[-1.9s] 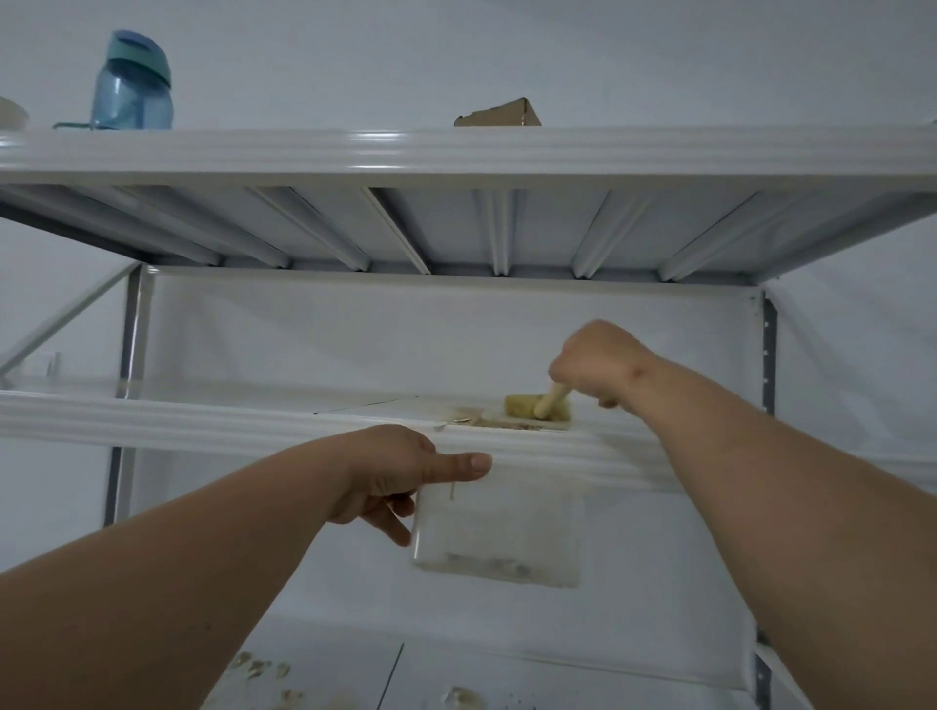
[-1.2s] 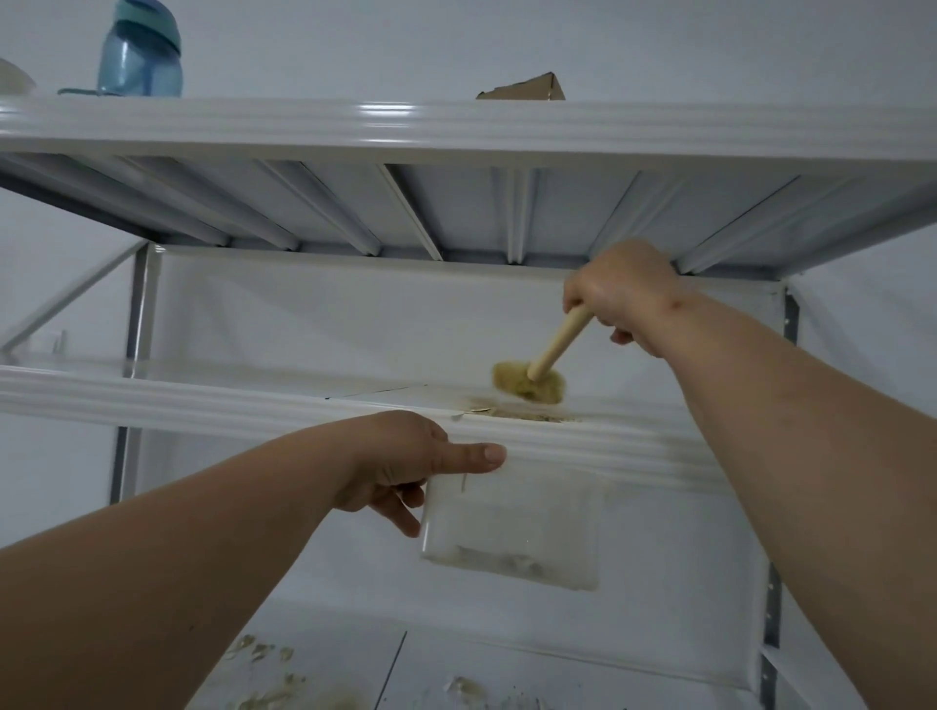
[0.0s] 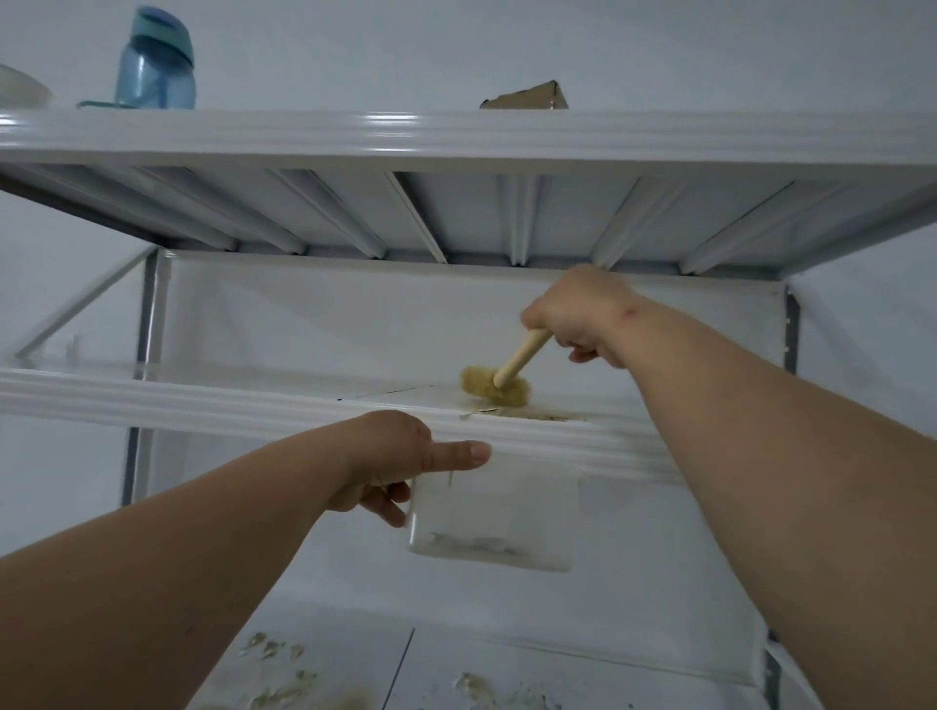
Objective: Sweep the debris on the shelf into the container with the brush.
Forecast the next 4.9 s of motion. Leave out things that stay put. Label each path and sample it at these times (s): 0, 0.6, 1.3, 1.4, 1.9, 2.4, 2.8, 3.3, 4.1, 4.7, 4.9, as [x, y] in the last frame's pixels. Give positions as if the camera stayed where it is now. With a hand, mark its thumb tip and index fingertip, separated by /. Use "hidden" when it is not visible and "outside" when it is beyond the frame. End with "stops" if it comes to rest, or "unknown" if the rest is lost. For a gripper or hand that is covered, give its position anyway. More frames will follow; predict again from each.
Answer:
clear plastic container: [493, 511] [507, 512] [517, 511] [517, 512] [526, 510] stops
wooden-handled round brush: [511, 370] [492, 381] [531, 392] [537, 387] [581, 388] [579, 369] [555, 356] [566, 360] [602, 389] [551, 381] [568, 344]
left hand: [490, 455]/[441, 474] [507, 452]/[449, 469] [521, 447]/[460, 469] [525, 446]/[460, 464] [519, 449]/[478, 455] [518, 438]/[485, 442] [505, 446]/[480, 438] [505, 443]/[481, 436] [519, 449]/[488, 439] stops
right hand: [534, 324]/[539, 331] [528, 331]/[534, 335] [570, 347]/[573, 350] [579, 329]/[583, 333] [613, 336]/[617, 345] [618, 312]/[624, 322] [598, 276]/[595, 279] [620, 272]/[614, 279] [640, 330]/[644, 337] [588, 317]/[586, 321] [621, 275]/[620, 285]

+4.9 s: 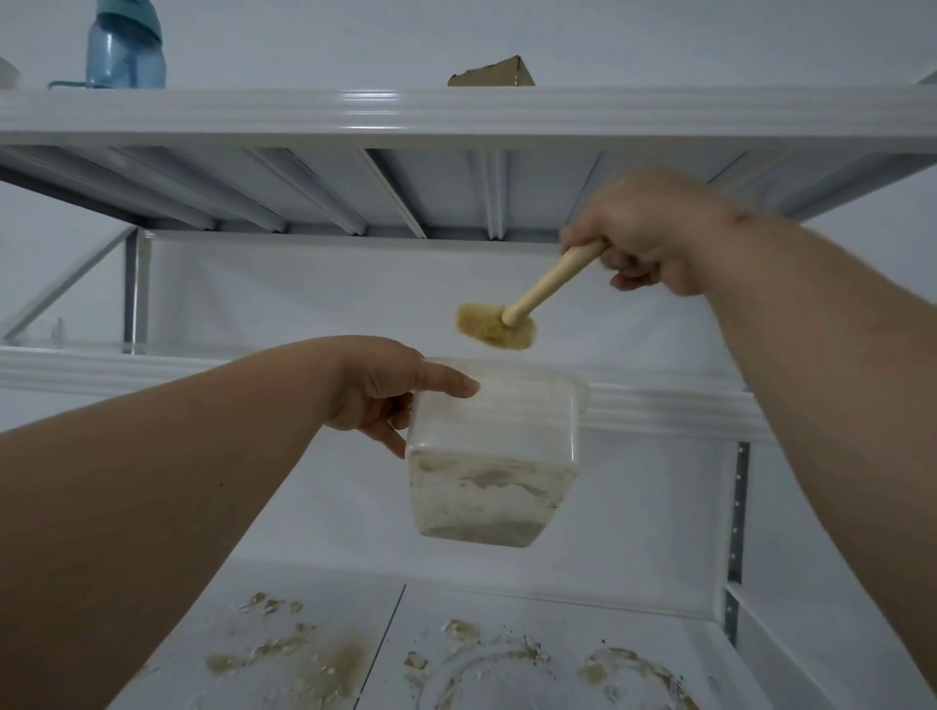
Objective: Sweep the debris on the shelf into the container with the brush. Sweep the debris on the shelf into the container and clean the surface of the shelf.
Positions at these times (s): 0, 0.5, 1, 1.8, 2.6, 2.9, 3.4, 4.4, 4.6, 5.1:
clear plastic container: [493, 455] [498, 462] [498, 464] [494, 460] [483, 454] [479, 475] [446, 528] outside outside outside
wooden-handled round brush: [523, 307] [556, 317] [554, 327] [551, 343] [498, 354] [515, 354] [450, 466] outside outside outside
left hand: [474, 402]/[454, 401] [481, 409]/[462, 408] [487, 417]/[465, 414] [480, 409]/[460, 408] [472, 430]/[444, 420] [467, 458]/[436, 444] [395, 539]/[364, 499] outside outside outside
right hand: [568, 244]/[567, 253] [598, 264]/[601, 274] [601, 253]/[598, 268] [583, 273]/[584, 288] [537, 299]/[539, 313] [570, 253]/[579, 291] [527, 390]/[529, 409] outside outside outside

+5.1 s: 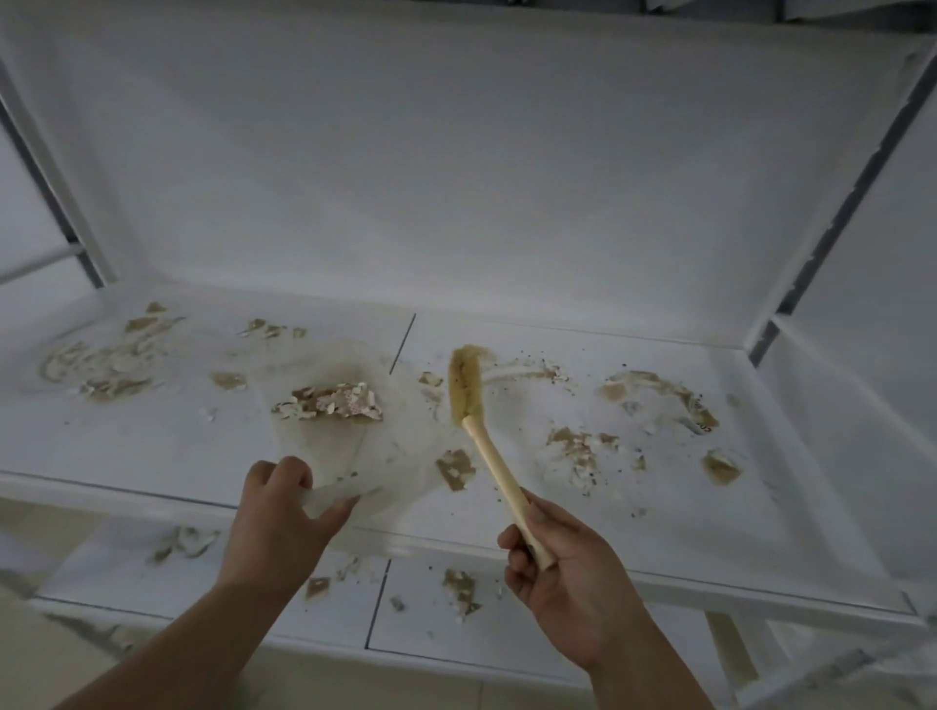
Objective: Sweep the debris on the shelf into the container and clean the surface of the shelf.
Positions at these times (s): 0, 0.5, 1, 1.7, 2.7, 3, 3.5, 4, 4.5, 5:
clear plastic container: [344, 436] [346, 411] [372, 403] stops
wooden-handled round brush: [479, 433] [451, 404] [584, 432] [799, 496] [819, 543] [710, 546] [690, 531] [686, 504] [648, 467] [743, 444]
left hand: [351, 500]/[310, 492] [335, 473]/[308, 456] [445, 507]/[450, 462] [614, 522]/[591, 467] [610, 541]/[584, 479] [607, 549]/[584, 490] [575, 539]/[555, 477] [559, 522]/[540, 463] [566, 502]/[542, 449] [595, 484]/[560, 438]
right hand: [520, 512]/[503, 496] [474, 472]/[461, 457] [603, 498]/[598, 472] [800, 540]/[793, 520] [816, 610]/[812, 566] [713, 613]/[714, 561] [684, 596]/[694, 543] [683, 551]/[681, 528] [653, 513]/[649, 470] [745, 481]/[745, 455]

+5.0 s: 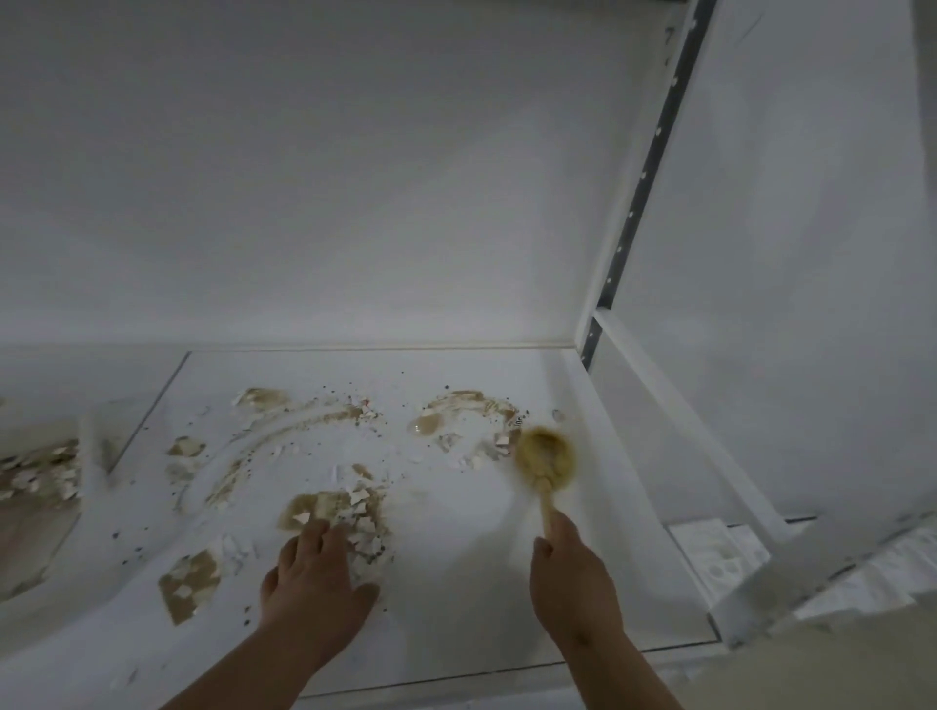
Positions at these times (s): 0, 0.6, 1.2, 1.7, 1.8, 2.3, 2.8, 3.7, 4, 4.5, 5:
wooden-handled round brush: [546, 483] [590, 439] [539, 451] [563, 417] [561, 412] [514, 405] [404, 438] [429, 442] [455, 383] [353, 426] [343, 402]
left hand: [380, 568]/[343, 509] [375, 548]/[330, 493] [345, 550]/[300, 501] [340, 542]/[303, 497] [342, 537]/[303, 495] [341, 524]/[299, 494] [341, 523]/[309, 496] [332, 509]/[304, 529] [315, 483]/[287, 500] [281, 490]/[254, 483] [281, 501]/[249, 480]
right hand: [545, 533]/[551, 494] [592, 482]/[593, 466] [550, 493]/[548, 472] [566, 455]/[569, 438] [562, 447]/[563, 435] [528, 443]/[525, 428] [439, 466]/[431, 450] [451, 490]/[445, 466] [475, 426]/[474, 408] [385, 460]/[372, 447] [366, 425]/[361, 417]

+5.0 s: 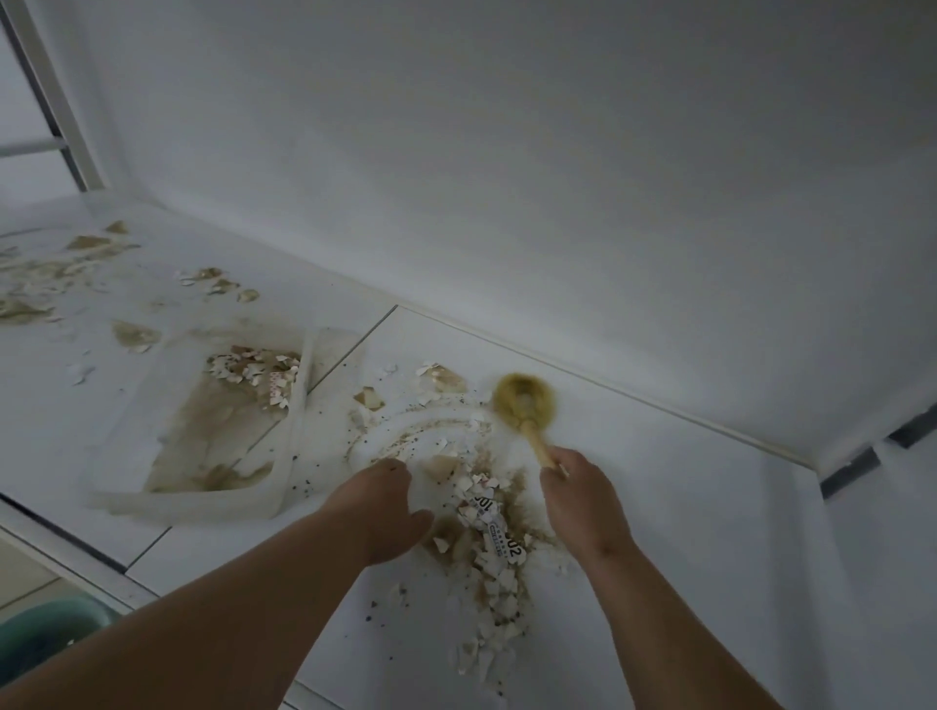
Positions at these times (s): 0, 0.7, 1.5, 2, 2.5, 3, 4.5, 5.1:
clear plastic container: [209, 422] [209, 422] [209, 422] [209, 422] [209, 422] [209, 422] [243, 412] [239, 413]
wooden-handled round brush: [531, 426] [503, 495] [608, 617] [591, 665] outside outside [480, 350] [323, 395]
left hand: [438, 502]/[413, 460] [378, 521]/[403, 494] [321, 581]/[344, 548] [313, 583]/[342, 553] [308, 609]/[333, 583] [291, 595]/[317, 582] [175, 389]/[145, 341] [121, 418]/[142, 376]
right hand: [549, 465]/[542, 449] [535, 551]/[524, 519] [614, 695]/[609, 654] outside outside outside [472, 381]/[484, 370] [354, 420]/[351, 409]

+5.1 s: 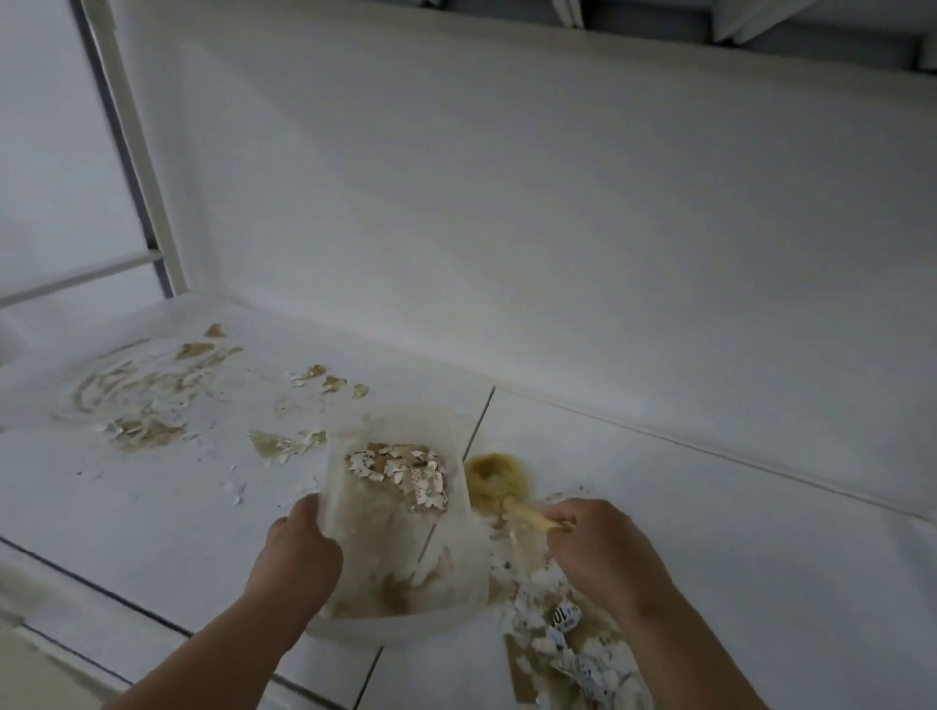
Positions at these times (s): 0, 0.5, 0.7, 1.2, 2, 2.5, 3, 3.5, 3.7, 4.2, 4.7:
clear plastic container: [398, 520] [363, 538] [362, 540] [380, 548] [390, 534] [388, 536] [389, 532] [391, 537] [391, 534] [403, 542] [409, 561]
wooden-handled round brush: [512, 502] [513, 552] [510, 537] [496, 595] [582, 550] [601, 565] [593, 579] [624, 598] [700, 562] [736, 637] outside
left hand: [319, 544]/[318, 495] [272, 571]/[278, 509] [273, 569]/[280, 517] [300, 558]/[290, 500] [423, 530]/[409, 480] [484, 571]/[460, 543] [474, 570]/[458, 559] [473, 568]/[456, 586] [474, 571]/[458, 586] [485, 603]/[466, 609] [486, 618]/[477, 596]
right hand: [558, 528]/[538, 514] [563, 593]/[539, 559] [557, 586]/[535, 557] [541, 652]/[519, 615] [635, 576]/[610, 557] [658, 587]/[634, 590] [656, 610]/[629, 603] [674, 647]/[631, 594] [744, 634]/[712, 593] outside/[757, 679] outside

